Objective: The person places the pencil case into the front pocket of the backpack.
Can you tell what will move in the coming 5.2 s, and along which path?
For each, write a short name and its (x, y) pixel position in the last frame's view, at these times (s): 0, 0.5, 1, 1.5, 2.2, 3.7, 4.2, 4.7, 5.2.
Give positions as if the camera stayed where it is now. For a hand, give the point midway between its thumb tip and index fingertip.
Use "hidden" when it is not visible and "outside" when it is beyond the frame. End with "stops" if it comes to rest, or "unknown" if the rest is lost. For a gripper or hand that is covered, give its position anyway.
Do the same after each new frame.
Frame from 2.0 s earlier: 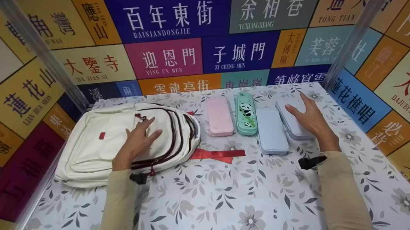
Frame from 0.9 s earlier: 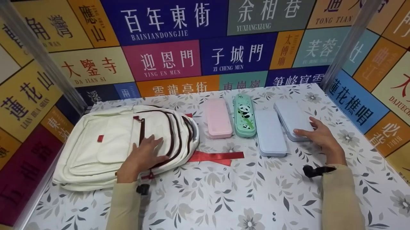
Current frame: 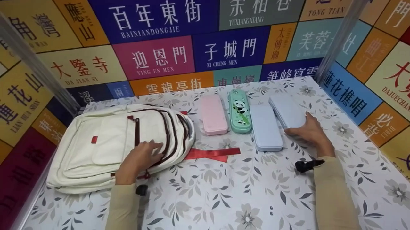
pale blue pencil case: (288, 112) (290, 111) (292, 107) (286, 99) (271, 95) (226, 99) (197, 107) (175, 115) (161, 126)
left hand: (166, 147) (166, 145) (164, 144) (162, 137) (158, 134) (146, 128) (141, 127) (139, 126) (144, 127)
right hand: (300, 118) (303, 115) (305, 110) (301, 103) (287, 100) (244, 105) (215, 110) (194, 114) (178, 121)

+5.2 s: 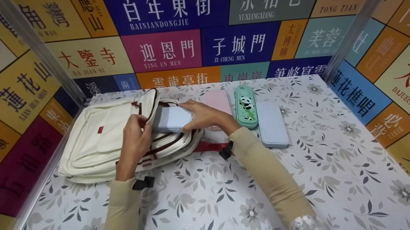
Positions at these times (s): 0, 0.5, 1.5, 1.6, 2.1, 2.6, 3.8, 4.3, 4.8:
pale blue pencil case: (168, 119) (163, 127) (162, 127) (162, 127) (159, 130) (162, 131) stops
right hand: (185, 114) (171, 123) (176, 119) (176, 120) (167, 125) (187, 111) (276, 103) (276, 116) (277, 126)

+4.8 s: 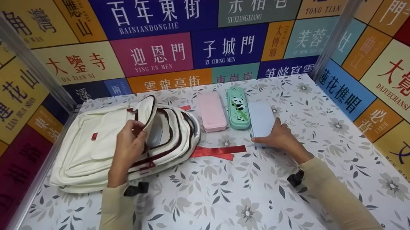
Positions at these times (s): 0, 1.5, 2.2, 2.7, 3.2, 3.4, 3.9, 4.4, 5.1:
pale blue pencil case: (263, 121) (237, 96) (195, 103) (172, 113) (166, 115) stops
right hand: (269, 125) (255, 97) (214, 103) (190, 108) (177, 111) (179, 112) (186, 110) (179, 109) (177, 108)

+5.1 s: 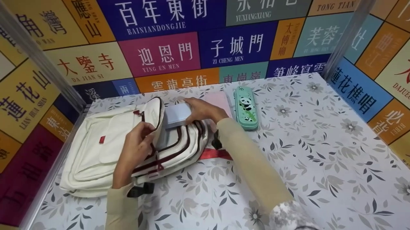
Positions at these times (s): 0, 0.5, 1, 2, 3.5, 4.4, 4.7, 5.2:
pale blue pencil case: (174, 115) (165, 118) (167, 117) hidden hidden hidden hidden hidden
green panda pencil case: (246, 109) (246, 109) (246, 109) (246, 109) (246, 108) (238, 106) (214, 117) (192, 125)
right hand: (185, 108) (165, 116) (172, 116) (208, 90) (254, 113) (255, 106) (240, 111) (222, 116)

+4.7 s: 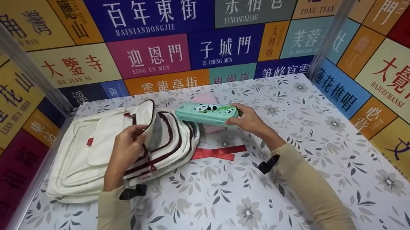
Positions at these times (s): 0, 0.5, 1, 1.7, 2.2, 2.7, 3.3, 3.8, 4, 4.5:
green panda pencil case: (206, 114) (186, 121) (181, 123) (174, 122) (159, 135) (160, 137) hidden hidden hidden hidden
pink pencil case: (206, 100) (206, 100) (206, 100) (206, 100) (206, 100) (206, 100) (206, 100) (206, 100) (206, 100) (205, 110)
left hand: (152, 127) (151, 126) (150, 125) (155, 126) (157, 128) (159, 128) stops
right hand: (230, 111) (214, 116) (210, 114) (195, 113) (162, 128) (176, 134) (166, 142) (192, 129) (202, 121) (213, 114)

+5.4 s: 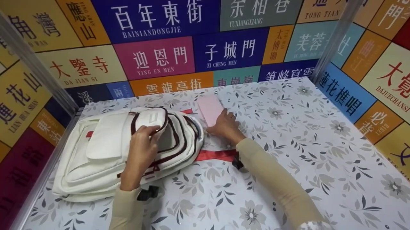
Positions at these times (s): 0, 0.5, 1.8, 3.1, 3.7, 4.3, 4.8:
cream backpack with maroon zippers: (119, 151) (119, 150) (119, 149) (118, 150) (119, 153) (121, 154) (128, 150)
pink pencil case: (211, 111) (210, 109) (181, 116) (173, 109) (169, 110) (170, 111) (177, 108)
right hand: (220, 116) (224, 111) (195, 111) (185, 103) (180, 106) (181, 105) (186, 102)

